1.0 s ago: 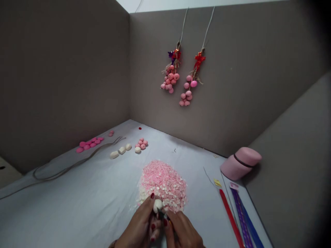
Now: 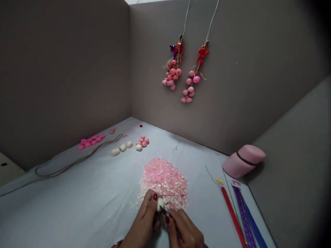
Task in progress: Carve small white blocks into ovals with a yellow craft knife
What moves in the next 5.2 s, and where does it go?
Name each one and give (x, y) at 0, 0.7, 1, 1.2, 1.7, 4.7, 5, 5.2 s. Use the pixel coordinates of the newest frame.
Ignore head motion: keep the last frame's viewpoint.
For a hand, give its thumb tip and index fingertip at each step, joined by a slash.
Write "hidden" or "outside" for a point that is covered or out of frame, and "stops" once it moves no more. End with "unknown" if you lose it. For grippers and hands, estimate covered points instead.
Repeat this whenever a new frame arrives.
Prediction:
yellow craft knife: (166, 213) (173, 207) (164, 213) (164, 213) (165, 211) (166, 213) (169, 208) (170, 209)
left hand: (157, 194)/(160, 207) (157, 194)/(159, 208) (156, 193)/(159, 206) (156, 194)/(158, 207) (155, 192)/(156, 205) (153, 200)/(158, 202) (157, 200)/(161, 207) (155, 194)/(158, 207)
right hand: (171, 219)/(166, 212) (176, 214)/(170, 207) (169, 220)/(164, 212) (170, 219)/(166, 211) (171, 217)/(166, 210) (171, 220)/(165, 212) (174, 215)/(168, 209) (174, 216)/(169, 209)

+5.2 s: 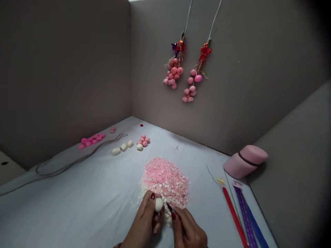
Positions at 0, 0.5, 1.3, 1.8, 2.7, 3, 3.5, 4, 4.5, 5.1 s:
yellow craft knife: (171, 209) (166, 215) (168, 209) (165, 214) (171, 208) (165, 214) (172, 207) (175, 207) (172, 213) (174, 207)
white carved oval: (159, 205) (159, 205) (159, 206) (158, 206) (158, 207) (158, 205) (162, 204) (163, 203) (161, 203) (165, 208)
left hand: (156, 194)/(159, 208) (155, 194)/(158, 205) (156, 195)/(157, 207) (156, 194)/(159, 209) (160, 194)/(159, 211) (158, 193)/(159, 210) (158, 194)/(162, 200) (167, 209)/(167, 201) (167, 207)/(167, 201) (166, 213)/(170, 208)
right hand: (175, 217)/(170, 209) (172, 221)/(167, 213) (176, 216)/(171, 208) (171, 221)/(167, 212) (174, 216)/(169, 210) (169, 221)/(165, 213) (177, 215)/(172, 207) (179, 214)/(175, 207) (176, 220)/(172, 211) (178, 216)/(172, 209)

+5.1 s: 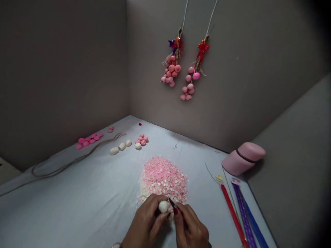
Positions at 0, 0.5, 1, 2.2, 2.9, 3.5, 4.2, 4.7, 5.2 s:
yellow craft knife: (173, 205) (171, 205) (170, 208) (172, 209) (166, 211) (171, 205) (164, 211) (165, 211) (173, 203)
white carved oval: (163, 206) (162, 205) (161, 204) (157, 200) (161, 203) (158, 203) (159, 202) (159, 202) (160, 205)
left hand: (165, 211)/(169, 206) (163, 210)/(168, 203) (162, 211)/(166, 201) (158, 190)/(159, 200) (158, 192)/(164, 202) (158, 191)/(159, 206) (157, 193)/(158, 208) stops
right hand: (176, 214)/(171, 207) (176, 213)/(170, 207) (174, 215)/(169, 209) (176, 215)/(172, 208) (171, 218)/(165, 211) (175, 213)/(170, 207) (170, 217)/(166, 209) (171, 217)/(167, 209) (176, 211)/(170, 205)

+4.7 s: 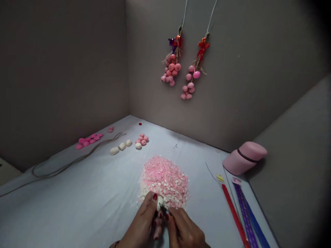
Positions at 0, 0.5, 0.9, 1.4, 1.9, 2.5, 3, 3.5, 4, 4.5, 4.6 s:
yellow craft knife: (165, 211) (173, 203) (171, 205) (172, 206) (173, 206) (166, 213) (171, 207) (165, 215) (166, 215) (170, 212) (168, 216)
white carved oval: (160, 203) (161, 205) (156, 203) (156, 204) (162, 202) (160, 204) (162, 212) (160, 205) (159, 207) stops
left hand: (158, 194)/(159, 207) (159, 195)/(160, 207) (155, 189)/(161, 204) (151, 184)/(160, 206) (163, 194)/(164, 199) (157, 192)/(160, 212) (158, 196)/(163, 213) (156, 193)/(159, 210) (156, 193)/(160, 209) (155, 193)/(158, 209) (155, 193)/(158, 207)
right hand: (172, 217)/(168, 209) (176, 211)/(171, 205) (175, 212)/(170, 205) (176, 213)/(171, 206) (177, 212)/(172, 206) (171, 219)/(166, 212) (175, 214)/(171, 208) (170, 219)/(165, 213) (171, 221)/(165, 213) (174, 217)/(170, 210) (172, 221)/(167, 214)

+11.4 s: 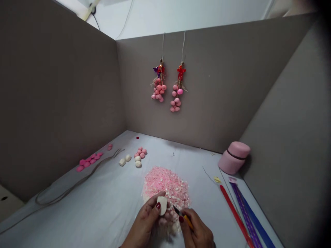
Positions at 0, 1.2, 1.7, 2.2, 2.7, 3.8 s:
yellow craft knife: hidden (185, 229) (191, 222) (182, 230) (181, 231) (183, 228)
small white block: (162, 205) (165, 214) (164, 215) (163, 213) (162, 214) (166, 221)
left hand: (161, 203)/(164, 195) (163, 207)/(169, 212) (162, 205)/(169, 211) (161, 204)/(165, 217) (160, 203)/(165, 218) (163, 208)/(168, 223)

